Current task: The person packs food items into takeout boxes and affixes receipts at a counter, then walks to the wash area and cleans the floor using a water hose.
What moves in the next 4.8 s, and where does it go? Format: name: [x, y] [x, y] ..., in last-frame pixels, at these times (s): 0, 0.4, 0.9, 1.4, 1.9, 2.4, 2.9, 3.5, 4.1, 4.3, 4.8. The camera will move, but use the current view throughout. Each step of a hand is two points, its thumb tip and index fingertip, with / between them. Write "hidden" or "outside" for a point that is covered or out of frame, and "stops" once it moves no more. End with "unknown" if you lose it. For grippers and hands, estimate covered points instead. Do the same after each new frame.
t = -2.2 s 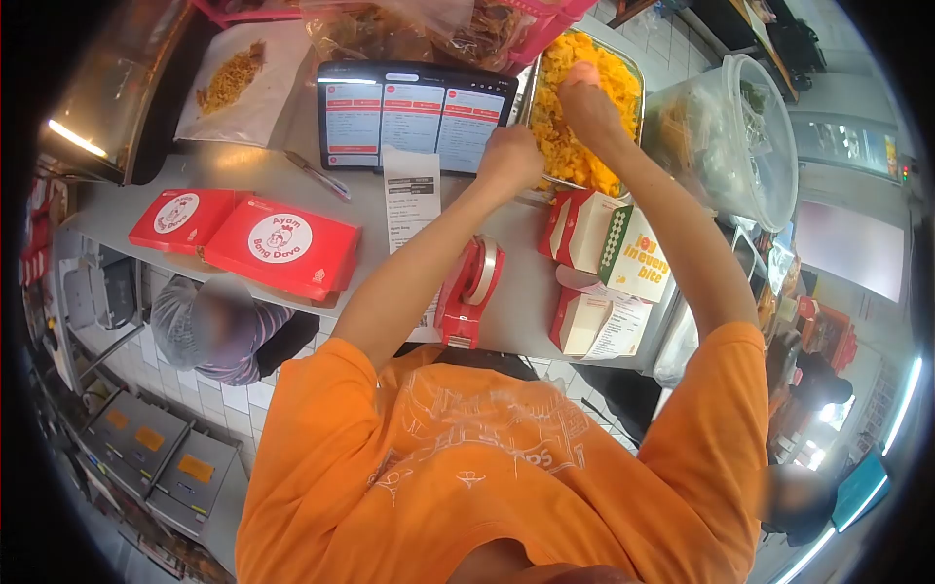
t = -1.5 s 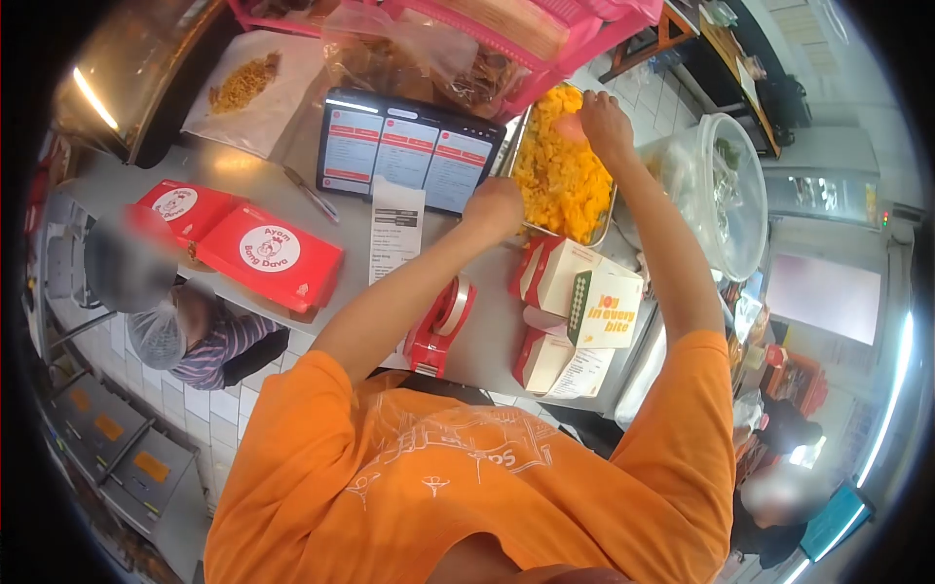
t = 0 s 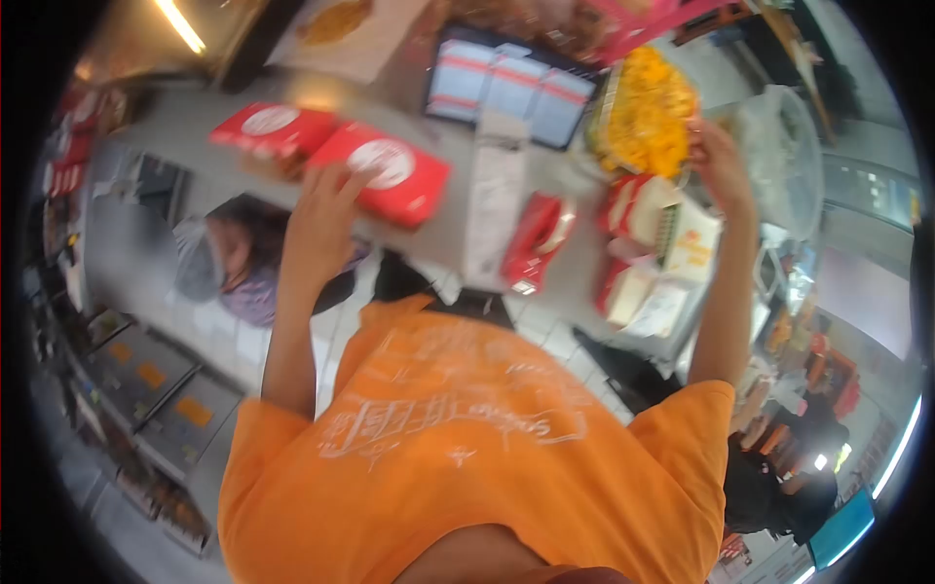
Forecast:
pink plastic scoop: [678, 134] [459, 257] [418, 167] [628, 196] [634, 69] [640, 121] [512, 170] [308, 143] [298, 143] [294, 140] [630, 125]
red takeout box with round logo: [272, 133] [272, 133] [272, 133] [272, 133] [272, 133] [272, 133] [281, 138] [287, 132] [294, 129] [284, 132] [281, 128]
left hand: [348, 213]/[373, 177] [340, 139]/[346, 123] [329, 134]/[336, 120] [423, 244]/[473, 196] [608, 156]/[597, 155] [614, 155]/[600, 163] [250, 161]/[249, 160] [249, 166]/[240, 140] [249, 153]/[250, 134] [238, 158]/[242, 141] [257, 220]/[263, 211]
right hand: [700, 123]/[687, 129] [450, 287]/[432, 285] [380, 201]/[391, 198] [637, 235]/[613, 238] [641, 93]/[640, 94] [656, 124]/[657, 131] [527, 172]/[519, 199] [283, 167]/[282, 166] [282, 186]/[286, 166] [281, 182]/[280, 160] [611, 160]/[591, 162]

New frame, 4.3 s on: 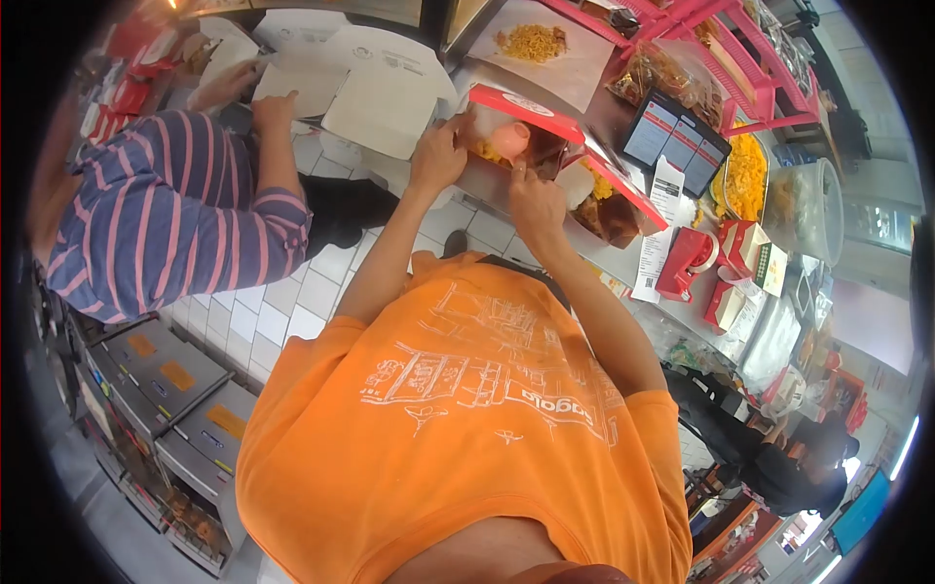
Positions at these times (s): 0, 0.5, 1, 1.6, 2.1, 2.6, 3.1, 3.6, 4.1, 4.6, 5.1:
pink plastic scoop: [510, 140] [764, 192] [731, 185] stops
red takeout box with round logo: [611, 197] [611, 197] [611, 197] [611, 197] [611, 197] [611, 197] [611, 197] [611, 197] [611, 197] [611, 197] [631, 207]
small green sauce packet: hidden hidden hidden hidden [696, 302] [543, 177] [507, 97] hidden hidden hidden hidden
small green sauce packet: hidden hidden hidden hidden [712, 263] [609, 224] [633, 191] hidden hidden hidden hidden
left hand: [464, 137]/[468, 122] [470, 208]/[479, 201] [506, 217]/[511, 218] [529, 422]/[525, 421] [652, 277]/[658, 255] [550, 199]/[534, 202] [513, 108]/[520, 99] [505, 166]/[510, 199] [551, 206]/[544, 222] [533, 155]/[531, 175] [605, 173]/[611, 138]
right hand: [523, 176]/[523, 155] [765, 214]/[749, 213] [845, 216]/[844, 211] [838, 197]/[839, 188] [719, 290]/[716, 256] [629, 233]/[628, 227] [624, 173]/[630, 181] [821, 231]/[829, 237] [655, 256]/[659, 245] [643, 264]/[654, 252] [659, 225]/[676, 211]

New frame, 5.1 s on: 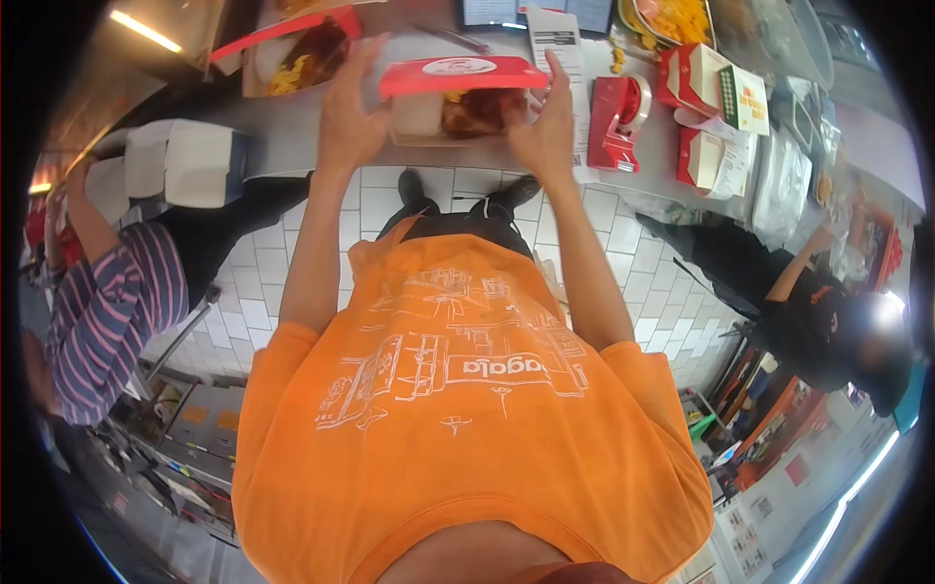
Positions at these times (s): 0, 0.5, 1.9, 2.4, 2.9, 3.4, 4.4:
red takeout box with round logo: [459, 98] [453, 100] [475, 114] [475, 109] [470, 107] [435, 148] [388, 45]
red takeout box with round logo: [292, 51] [292, 51] [292, 51] [292, 51] [292, 51] [268, 64] [429, 161]
left hand: [394, 82]/[377, 38] [384, 127]/[397, 79] [481, 156]/[484, 105] [483, 151]/[479, 98] [472, 138]/[448, 77] [425, 184]/[407, 117] [391, 149]/[380, 114]
right hand: [528, 97]/[546, 67] [521, 108]/[516, 80] [632, 158]/[633, 156] [595, 187]/[593, 189] [488, 152]/[509, 151] [342, 59]/[359, 62] [521, 168]/[517, 171]

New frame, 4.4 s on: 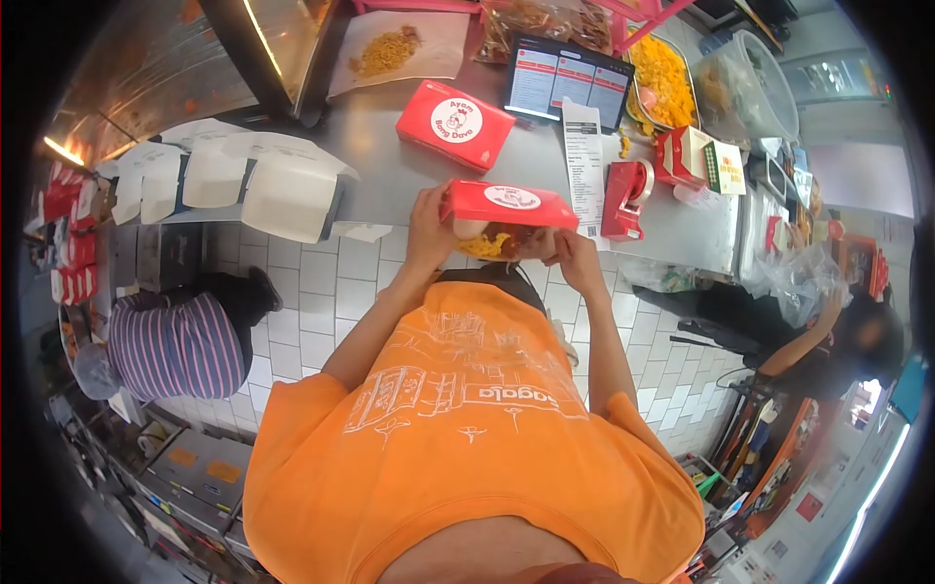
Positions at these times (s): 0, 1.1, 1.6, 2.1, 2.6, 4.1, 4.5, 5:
red takeout box with round logo: [454, 126] [454, 126] [454, 126] [454, 126] [454, 126] [528, 214] [672, 239] [687, 262]
red takeout box with round logo: [507, 219] [485, 215] [496, 208] [504, 209] [495, 210] [564, 174] [720, 254] [719, 245]
left hand: [459, 212]/[454, 181] [461, 239]/[458, 201] [498, 245]/[508, 199] [504, 245]/[514, 200] [492, 242]/[503, 196] [540, 175]/[497, 154] [705, 261]/[685, 240] [576, 171]/[562, 162]
right hand: [557, 235]/[553, 239] [520, 240]/[523, 203] [531, 243]/[536, 208] [629, 243]/[620, 240] [491, 237]/[495, 241] [591, 212]/[585, 188] [725, 272]/[719, 260] [724, 265]/[714, 255]

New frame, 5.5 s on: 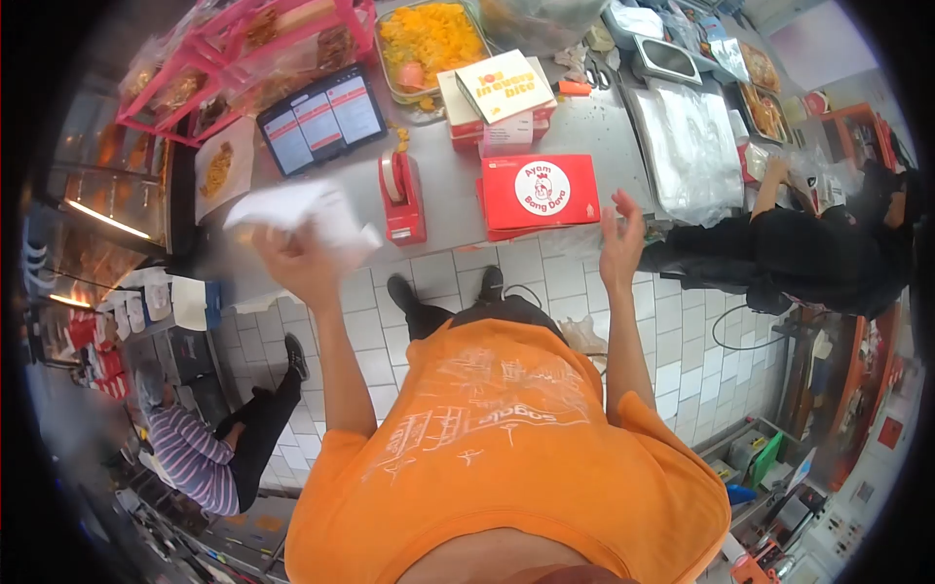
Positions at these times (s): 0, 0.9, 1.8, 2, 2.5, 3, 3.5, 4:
red takeout box with round logo: [541, 190] [532, 197] [527, 192] [524, 195] [540, 187] [545, 165] stops
long printed receipt: [304, 216] [558, 196] [547, 212] [547, 209] [540, 199] [538, 173] stops
left hand: [297, 216]/[287, 211] [530, 227]/[515, 170] [525, 219]/[476, 176] [524, 214]/[495, 176] [522, 204]/[492, 167] [419, 271]/[408, 241] [246, 324]/[253, 321] [320, 420]/[332, 428]
right hand: [603, 210]/[624, 193] [575, 188]/[593, 158] [539, 161]/[540, 167] [522, 154]/[532, 161] [563, 190]/[589, 167] [614, 196]/[613, 179] [272, 281]/[285, 257] [314, 267]/[321, 260]

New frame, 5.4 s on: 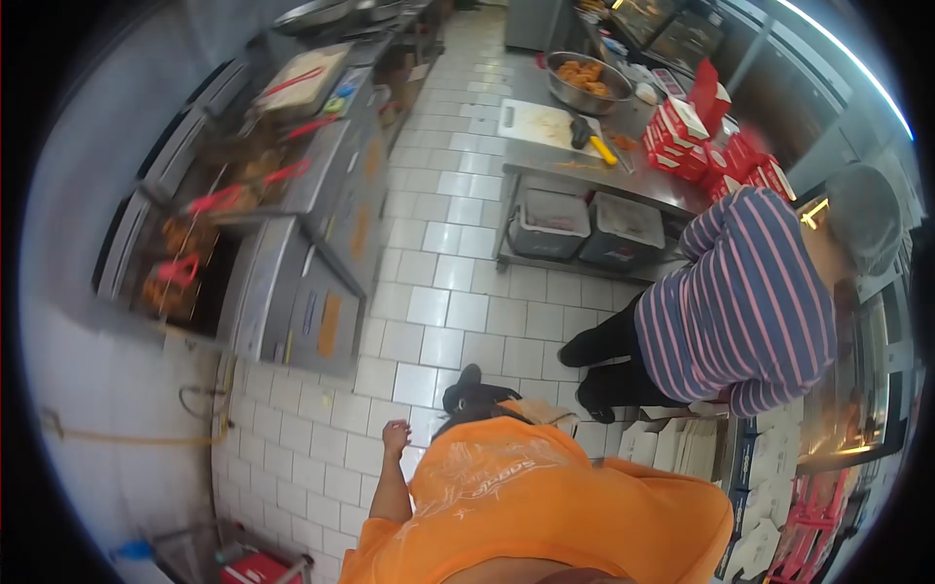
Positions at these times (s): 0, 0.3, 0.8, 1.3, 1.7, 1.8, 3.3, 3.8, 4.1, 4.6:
left hand: [404, 422]/[406, 421] [390, 382]/[390, 386] [445, 141]/[447, 145] [457, 116]/[463, 125] [470, 81]/[475, 86] [468, 71]/[475, 78] [456, 40]/[454, 43] [456, 16]/[456, 18] [462, 11]/[461, 12] outside
right hand: [577, 455]/[580, 458] [586, 213]/[586, 218] [509, 94]/[505, 98] [495, 84]/[492, 88] [496, 60]/[497, 65] [495, 56]/[497, 61] [526, 40]/[528, 43] [507, 17]/[509, 19] outside outside

